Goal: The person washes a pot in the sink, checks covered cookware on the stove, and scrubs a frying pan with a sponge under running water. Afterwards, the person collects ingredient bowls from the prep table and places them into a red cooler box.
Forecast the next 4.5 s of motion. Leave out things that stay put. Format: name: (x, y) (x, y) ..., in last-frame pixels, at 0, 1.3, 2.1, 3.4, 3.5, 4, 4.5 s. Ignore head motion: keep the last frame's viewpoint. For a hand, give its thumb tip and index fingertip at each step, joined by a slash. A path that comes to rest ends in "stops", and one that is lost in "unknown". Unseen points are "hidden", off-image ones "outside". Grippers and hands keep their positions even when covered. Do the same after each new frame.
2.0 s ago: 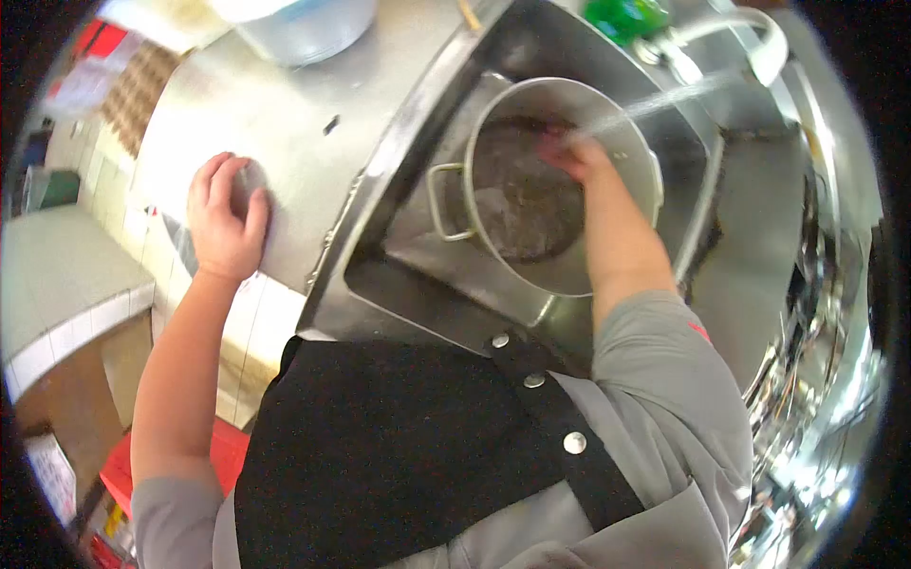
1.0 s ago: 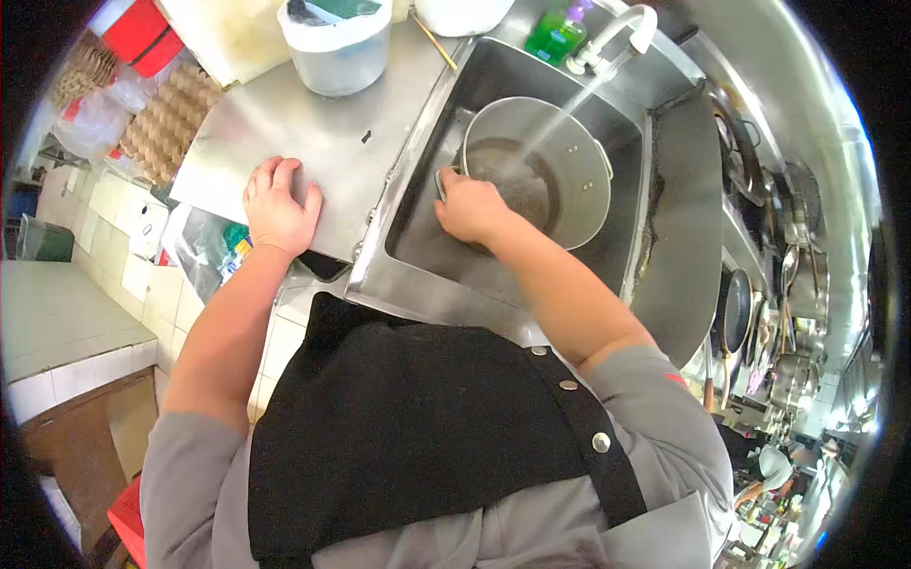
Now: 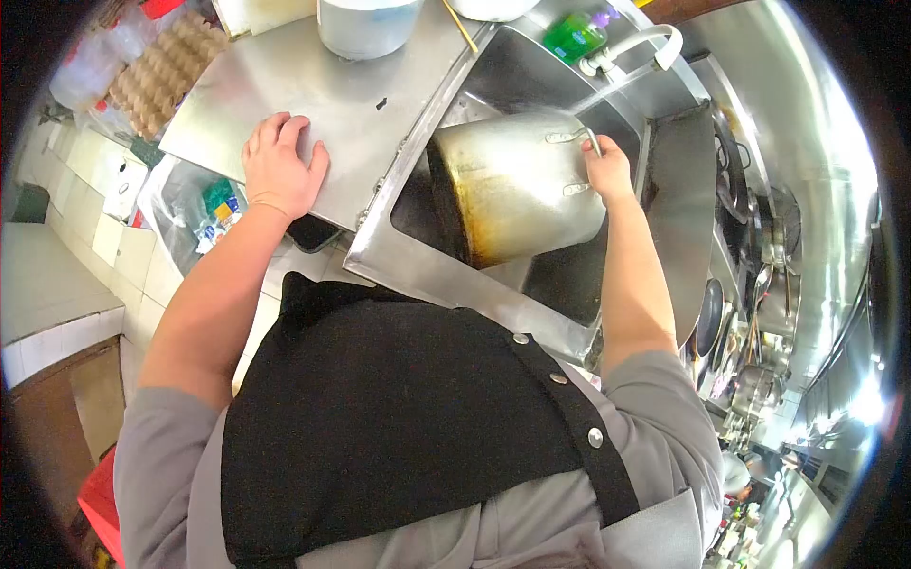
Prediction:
large aluminum stockpot: (518, 188) (591, 200) (599, 193) (586, 169) (591, 173) (605, 192) (602, 220)
left hand: (318, 145)/(304, 122) (423, 141)/(446, 183) (475, 51)/(455, 90) (579, 71)/(578, 98) (586, 74)/(583, 97) (636, 93)/(628, 105) (574, 89)/(577, 102)
right hand: (589, 148)/(587, 146) (725, 273)/(737, 268) (682, 305)/(697, 300) (620, 235)/(619, 231) (622, 239)/(619, 235) (627, 270)/(627, 275) (625, 288)/(628, 292)

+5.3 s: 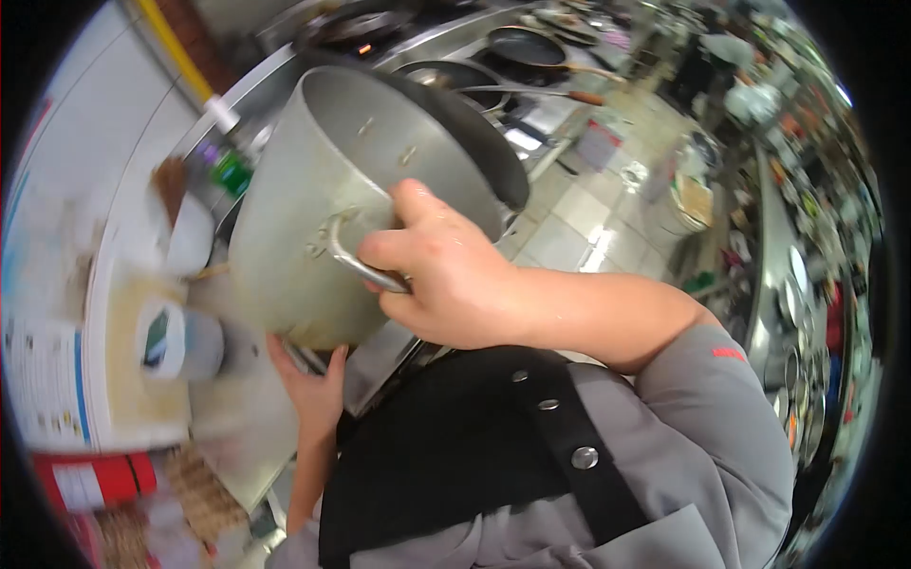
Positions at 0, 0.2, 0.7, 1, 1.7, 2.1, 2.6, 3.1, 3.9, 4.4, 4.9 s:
large aluminum stockpot: (359, 199) (345, 234) (357, 415) (367, 455) (617, 346) (665, 349) (630, 300) (644, 295) stops
left hand: (335, 351)/(273, 326) (281, 408)/(230, 397) (196, 527)/(195, 460) (223, 494)/(190, 448) (256, 381)/(271, 353) (301, 314)/(307, 304) (285, 194)/(293, 192) (274, 190)/(273, 187) (266, 135)/(276, 143) (268, 143)/(277, 148) (255, 142)/(267, 137)
right hand: (393, 287)/(374, 267) (423, 355)/(407, 351) (505, 468)/(501, 464) (512, 505)/(505, 499) (737, 286)/(735, 283) (725, 318)/(719, 314) (666, 306)/(669, 306) (675, 298)/(676, 299) (682, 301)/(681, 307) stops

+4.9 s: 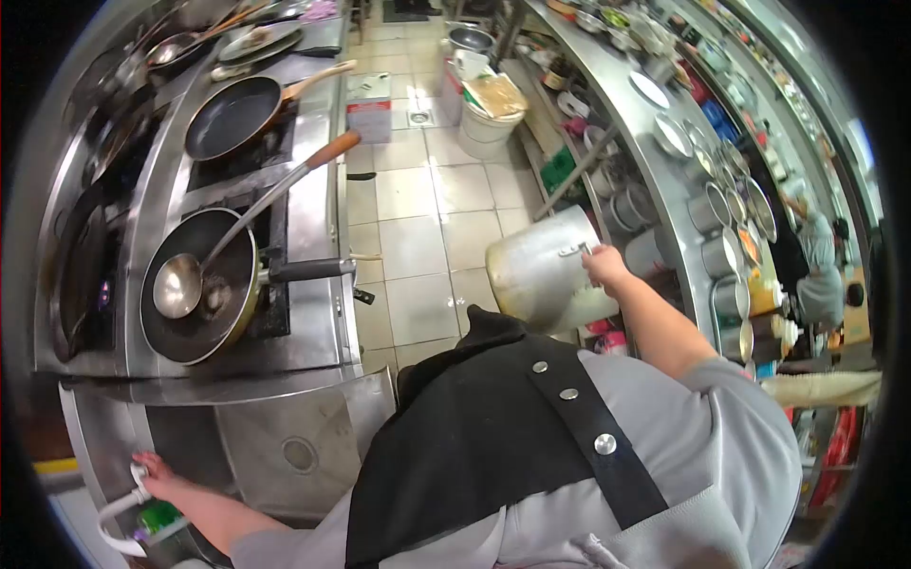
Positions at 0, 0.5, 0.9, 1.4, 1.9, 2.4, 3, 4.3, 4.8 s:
large aluminum stockpot: (549, 270) (551, 265) (547, 231) (560, 154) (525, 76) (520, 43) (505, 17) (428, 11) outside
left hand: (134, 467)/(134, 449) (129, 460)/(135, 453) (119, 505)/(123, 492) (355, 49)/(326, 55) (441, 89)/(440, 95) (451, 50)/(448, 56) (484, 10)/(474, 15) outside outside
right hand: (582, 255)/(584, 260) (580, 241)/(582, 242) (564, 207)/(564, 211) (555, 140)/(556, 149) (536, 66)/(533, 71) (503, 34)/(501, 40) (487, 8)/(485, 11) (449, 24)/(445, 40) (446, 10)/(434, 18)

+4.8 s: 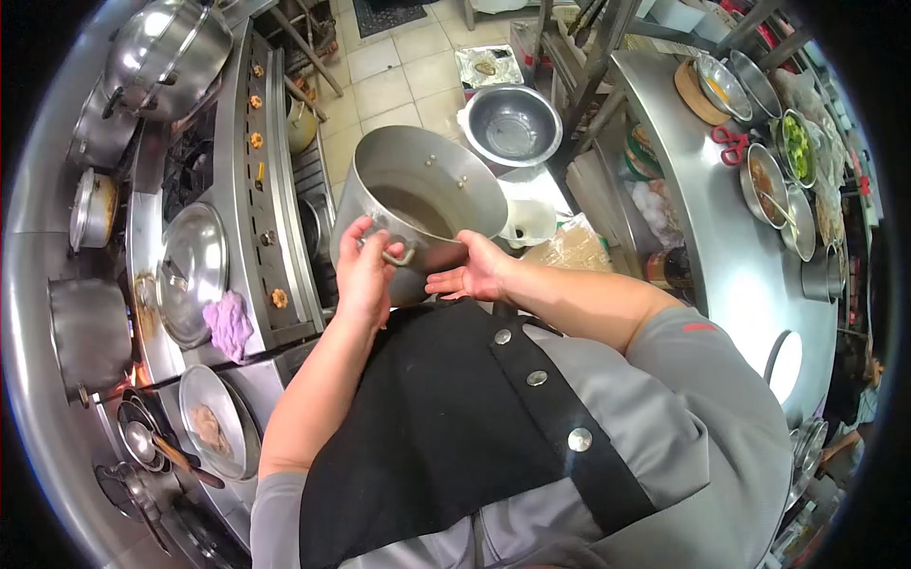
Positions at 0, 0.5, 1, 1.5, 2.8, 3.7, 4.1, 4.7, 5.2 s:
large aluminum stockpot: (419, 208) (348, 207) (304, 173) (300, 158) (358, 133) (397, 36) (469, 27) (478, 30) (480, 42)
left hand: (380, 232)/(370, 221) (336, 234)/(342, 234) (305, 174)/(312, 182) (330, 123)/(340, 139) (259, 185)/(247, 180) (244, 187)/(228, 164) (244, 187)/(229, 165) (245, 188)/(227, 167) (243, 190)/(225, 171)
right hand: (455, 236)/(435, 265) (410, 232)/(395, 238) (371, 170)/(360, 203) (348, 132)/(339, 171) (374, 162)/(375, 173) (415, 53)/(409, 62) (481, 46)/(475, 56) (495, 49)/(494, 65) (478, 83)/(474, 105)

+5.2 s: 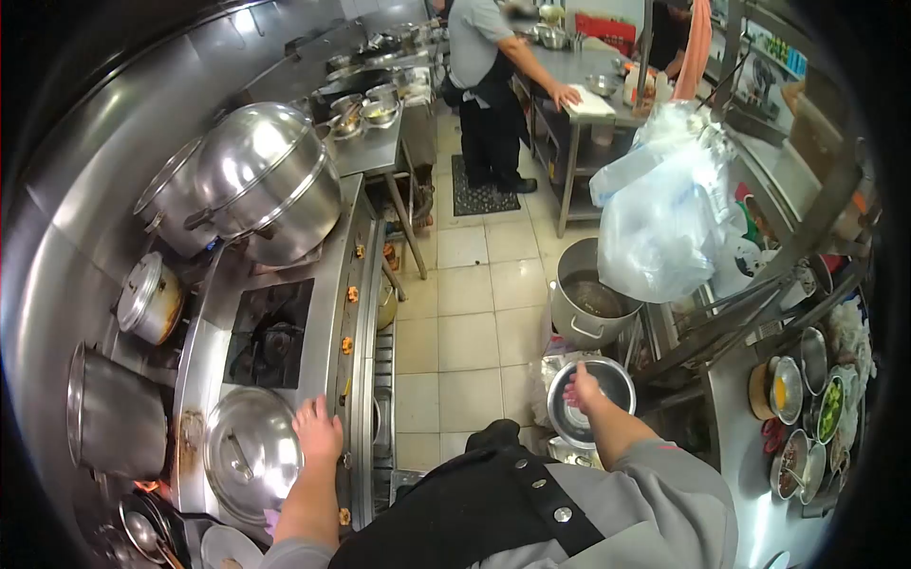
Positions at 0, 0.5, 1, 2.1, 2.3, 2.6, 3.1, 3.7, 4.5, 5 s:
brown rag: outside outside outside (231, 566) (240, 557) (238, 561) (322, 532) outside outside outside
flat aluminum pot lid: (231, 549) (231, 549) (231, 549) (248, 560) (257, 553) (253, 556) (255, 558) (255, 558) (256, 565) (286, 548)
left hand: (335, 422)/(319, 396) (361, 504)/(347, 487) outside outside outside/(232, 565) outside (310, 548)/(294, 533) outside outside outside
right hand: (580, 361)/(568, 378) (529, 408)/(527, 423) (459, 474)/(465, 471) (485, 488)/(490, 483) (473, 494)/(479, 489) (481, 492)/(487, 488) (394, 528)/(384, 504) (350, 522)/(351, 515) outside (269, 547)/(268, 544)

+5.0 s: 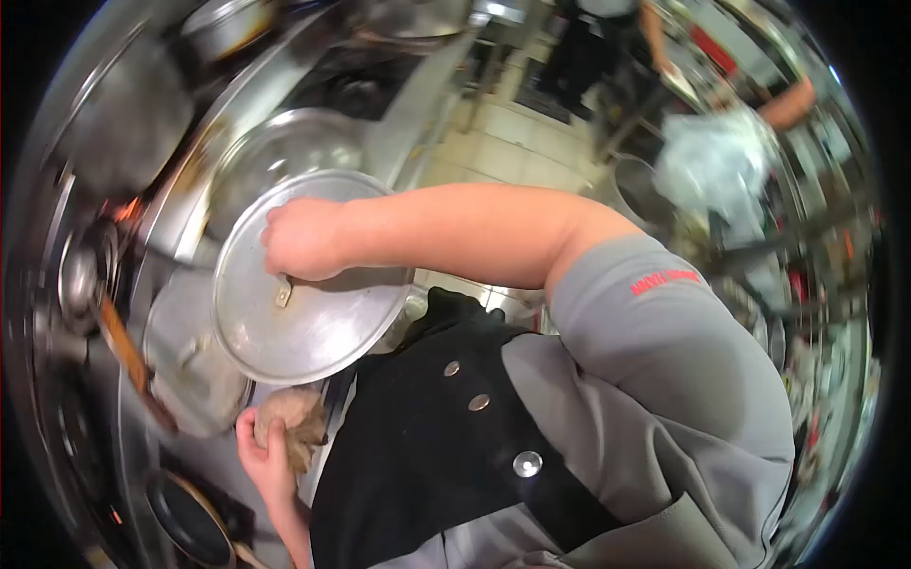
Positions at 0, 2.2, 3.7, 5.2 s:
brown rag: (292, 424) hidden (259, 459) hidden
flat aluminum pot lid: (313, 276) (647, 181) hidden hidden
stained aluminum pot lid: (192, 353) (192, 353) (196, 356) (633, 184)
left hand: (277, 420)/(267, 411) (384, 359)/(368, 374) (279, 462)/(250, 464) (397, 246)/(381, 220)
right hand: (300, 260)/(296, 259) (591, 199)/(593, 193) (189, 360)/(187, 346) (642, 184)/(644, 188)

